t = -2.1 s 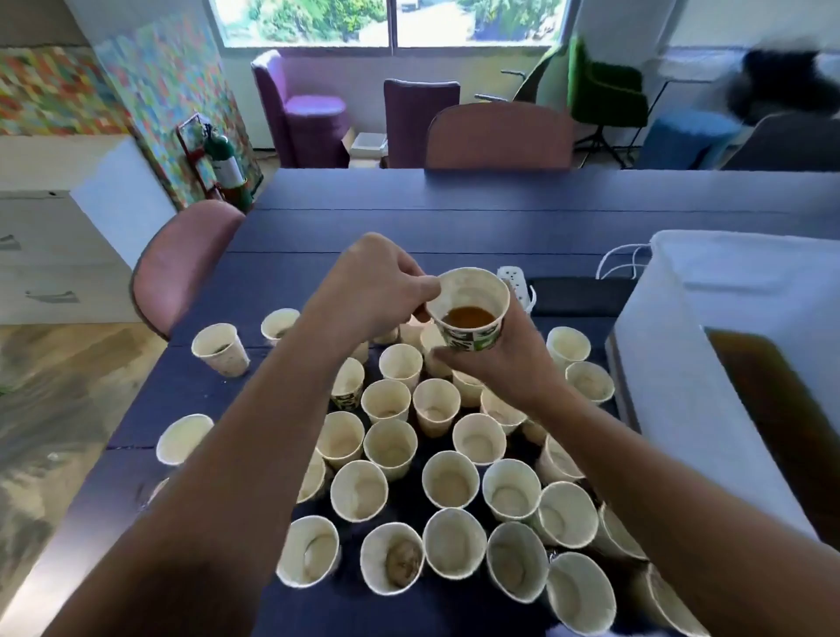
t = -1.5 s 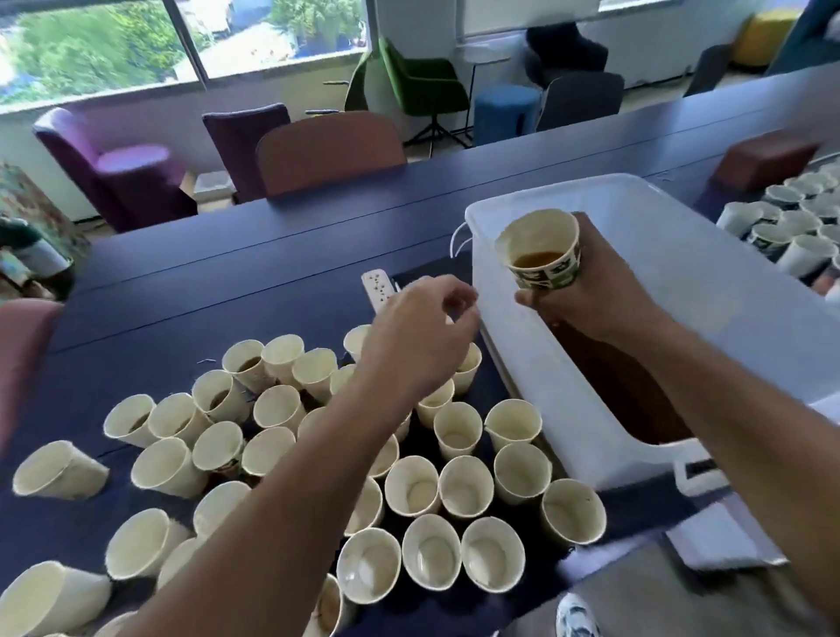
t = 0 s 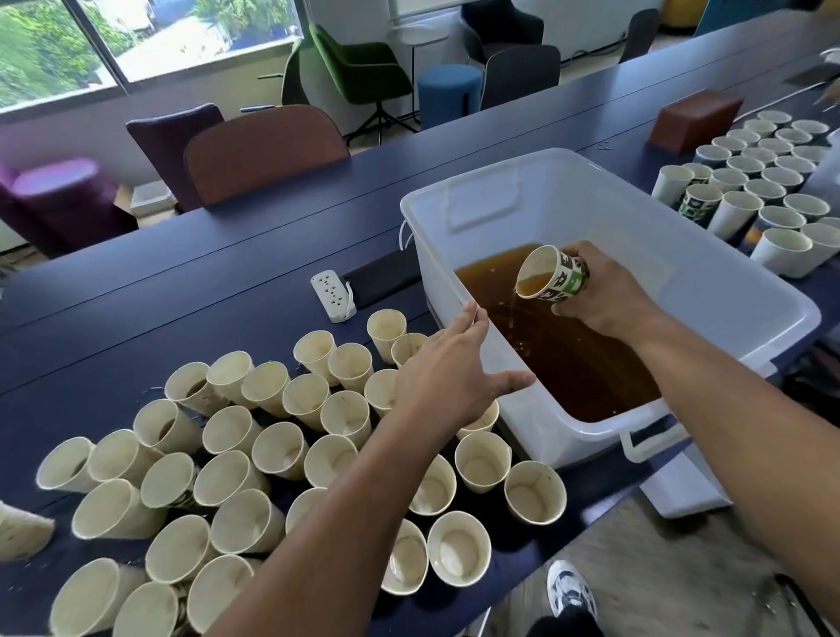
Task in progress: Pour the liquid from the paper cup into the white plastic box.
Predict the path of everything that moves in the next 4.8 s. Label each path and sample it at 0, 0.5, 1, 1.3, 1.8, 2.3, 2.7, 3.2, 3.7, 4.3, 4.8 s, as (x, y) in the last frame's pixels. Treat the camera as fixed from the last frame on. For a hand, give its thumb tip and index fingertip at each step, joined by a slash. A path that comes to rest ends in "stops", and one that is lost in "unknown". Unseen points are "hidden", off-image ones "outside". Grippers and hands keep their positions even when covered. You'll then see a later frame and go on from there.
green and black patterned paper cup: (551, 274) (547, 283) (530, 306) (536, 298) (543, 295) (545, 287) (461, 257) (275, 425) (45, 529) (28, 564) (54, 561)
left hand: (534, 373)/(484, 299) (534, 375)/(484, 301) (534, 373)/(485, 301) (534, 373)/(485, 302) (534, 374)/(485, 301) (532, 372)/(486, 299) (449, 320)/(421, 275) (295, 459)/(251, 430) (68, 553)/(9, 529) outside outside
right hand: (556, 312)/(556, 261) (558, 312)/(550, 266) (553, 307)/(522, 278) (569, 301)/(534, 270) (569, 303)/(544, 272) (551, 318)/(556, 271) (432, 305)/(473, 248) (319, 464)/(275, 420) (67, 495)/(61, 505) (19, 526)/(25, 526) outside/(1, 526)

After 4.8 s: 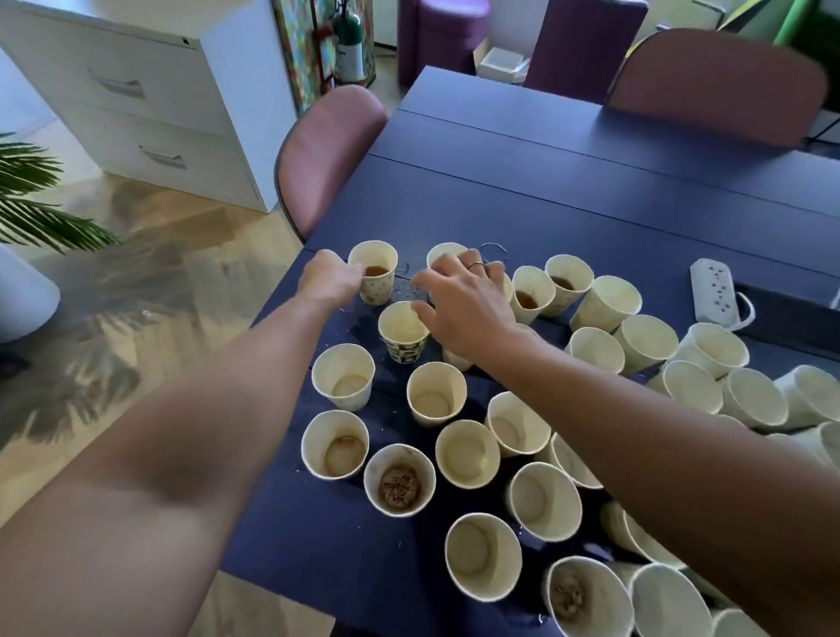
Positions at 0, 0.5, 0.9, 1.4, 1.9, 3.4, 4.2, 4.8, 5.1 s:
dotted paper cup: (374, 271) (379, 254) (498, 212) (833, 289) outside outside outside outside outside
left hand: (358, 265)/(350, 285) (362, 245)/(354, 269) (483, 178)/(486, 220) outside outside outside outside outside outside
right hand: (414, 298)/(418, 282) (496, 301)/(483, 293) (555, 293)/(571, 243) outside outside outside outside outside outside

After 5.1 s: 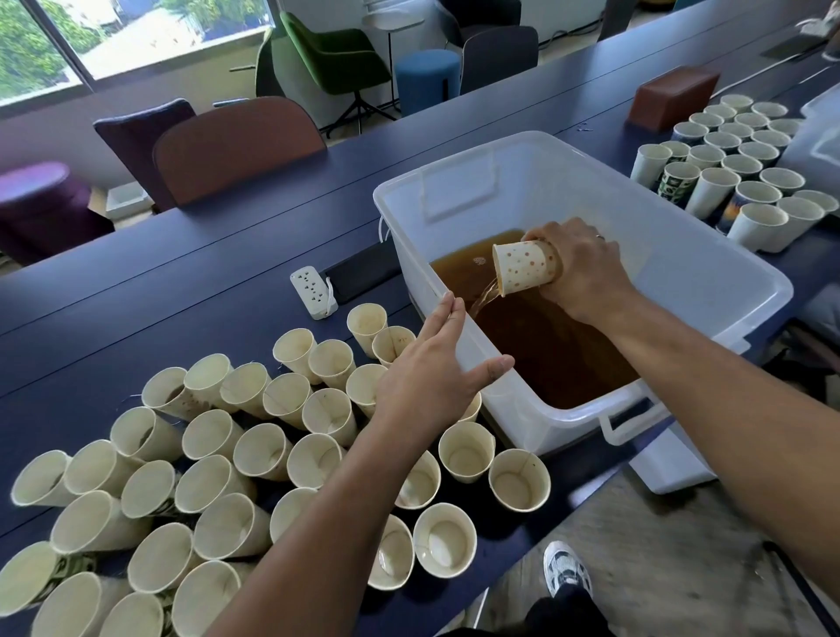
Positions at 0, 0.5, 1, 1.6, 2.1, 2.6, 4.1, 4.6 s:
dotted paper cup: (525, 267) (522, 269) (519, 294) (510, 258) (322, 290) (60, 508) outside (3, 544)
plain white paper cup: (43, 479) (43, 479) (43, 479) (43, 479) (43, 479) (43, 479) (38, 495) (1, 484)
left hand: (515, 355)/(460, 286) (514, 356)/(460, 287) (514, 355)/(460, 288) (507, 350)/(458, 288) (319, 357)/(276, 301) (71, 544)/outside outside outside
right hand: (537, 288)/(533, 241) (541, 286)/(528, 242) (543, 297)/(525, 259) (508, 297)/(528, 240) (310, 361)/(328, 270) (160, 513)/(125, 449) (47, 501)/(16, 470) (6, 492)/outside

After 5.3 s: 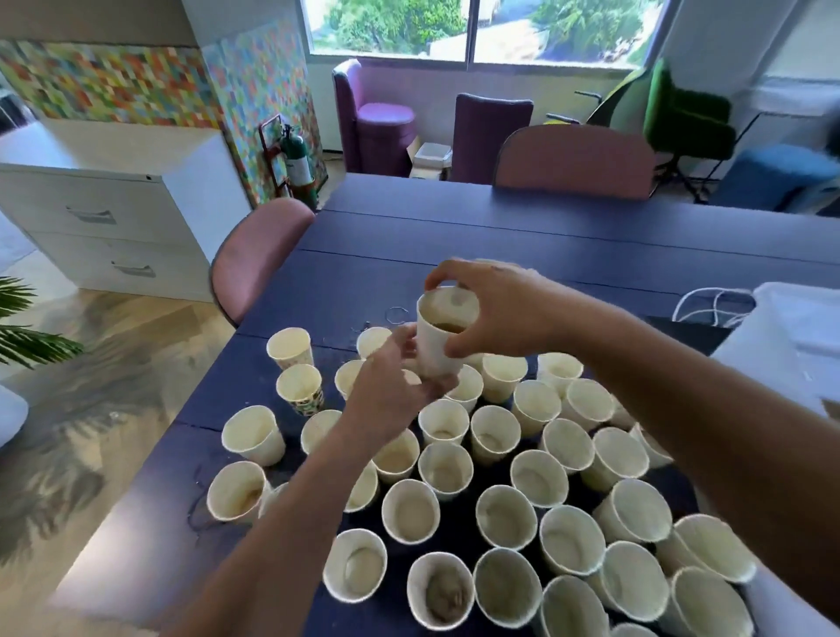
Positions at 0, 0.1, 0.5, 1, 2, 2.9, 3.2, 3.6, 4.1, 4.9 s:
plain white paper cup: (446, 331) (491, 350) (703, 378) outside outside outside outside outside outside outside
left hand: (462, 385)/(431, 338) (497, 404)/(469, 363) (679, 446)/(654, 386) outside outside outside outside outside stops
right hand: (441, 346)/(423, 284) (484, 369)/(466, 296) (672, 417)/(692, 335) outside outside outside outside outside outside outside

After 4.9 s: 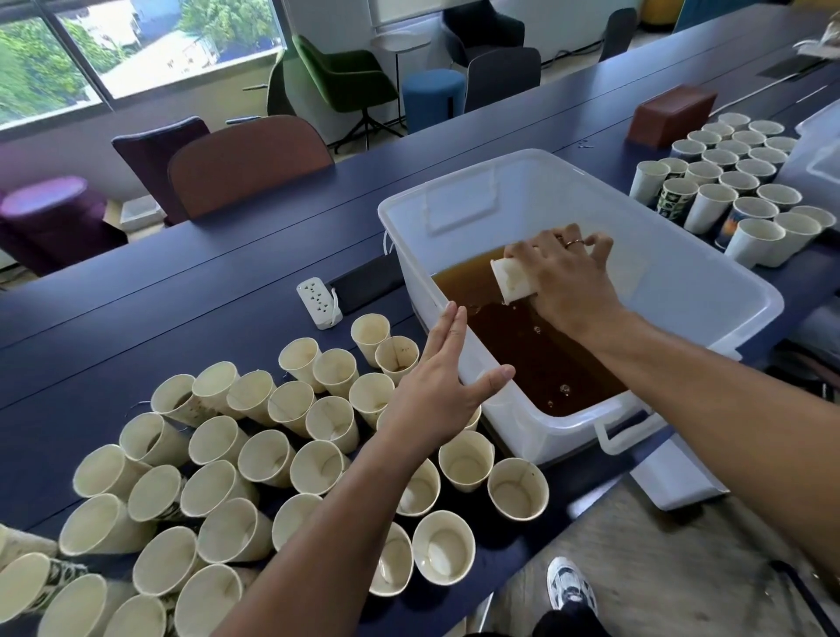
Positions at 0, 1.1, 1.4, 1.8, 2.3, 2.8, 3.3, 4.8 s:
plain white paper cup: (514, 278) (408, 248) (282, 393) (146, 502) (4, 443) (72, 443) (90, 443) (90, 443)
plain white paper cup: (108, 473) (108, 473) (108, 473) (108, 473) (108, 473) (108, 473) (107, 470) (143, 371)
left hand: (513, 370)/(464, 302) (414, 347)/(361, 285) (300, 447)/(248, 406) (166, 541)/(109, 524) outside (4, 552)/(4, 539) (71, 479)/(66, 497) (48, 388)/(68, 406)
right hand: (544, 297)/(520, 261) (389, 284)/(414, 195) (278, 447)/(254, 343) (122, 457)/(104, 474) (1, 405)/(7, 419) (81, 412)/(89, 426) (55, 412)/(69, 382) (116, 449)/(123, 381)

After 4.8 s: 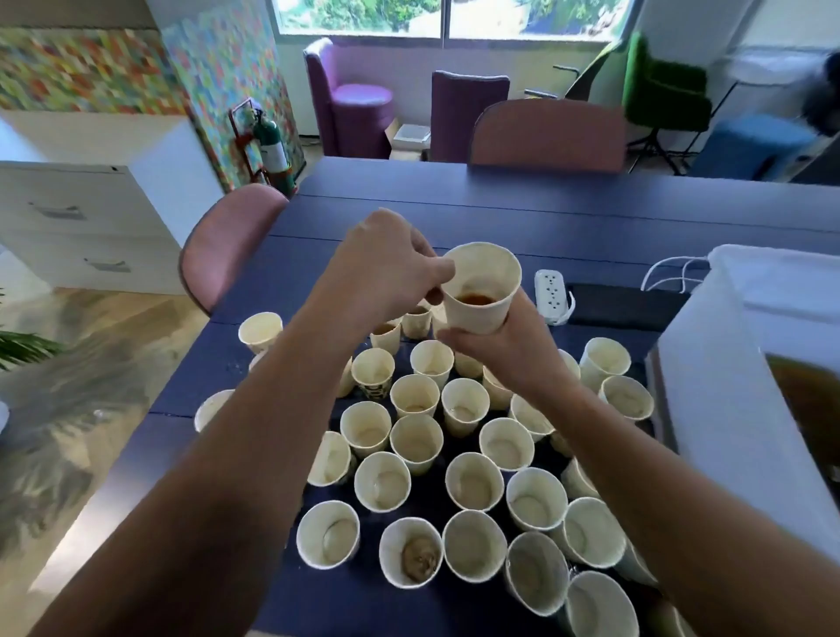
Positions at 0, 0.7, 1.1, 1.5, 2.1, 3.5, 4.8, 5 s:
plain white paper cup: (479, 288) (827, 328) outside outside outside (829, 451) outside outside
left hand: (440, 265)/(444, 287) (720, 421)/(733, 408) outside outside/(817, 445) outside/(807, 445) outside/(805, 447) outside/(819, 449) (821, 501)/(801, 450)
right hand: (437, 336)/(459, 285) (775, 377)/(829, 333) outside outside outside outside outside outside

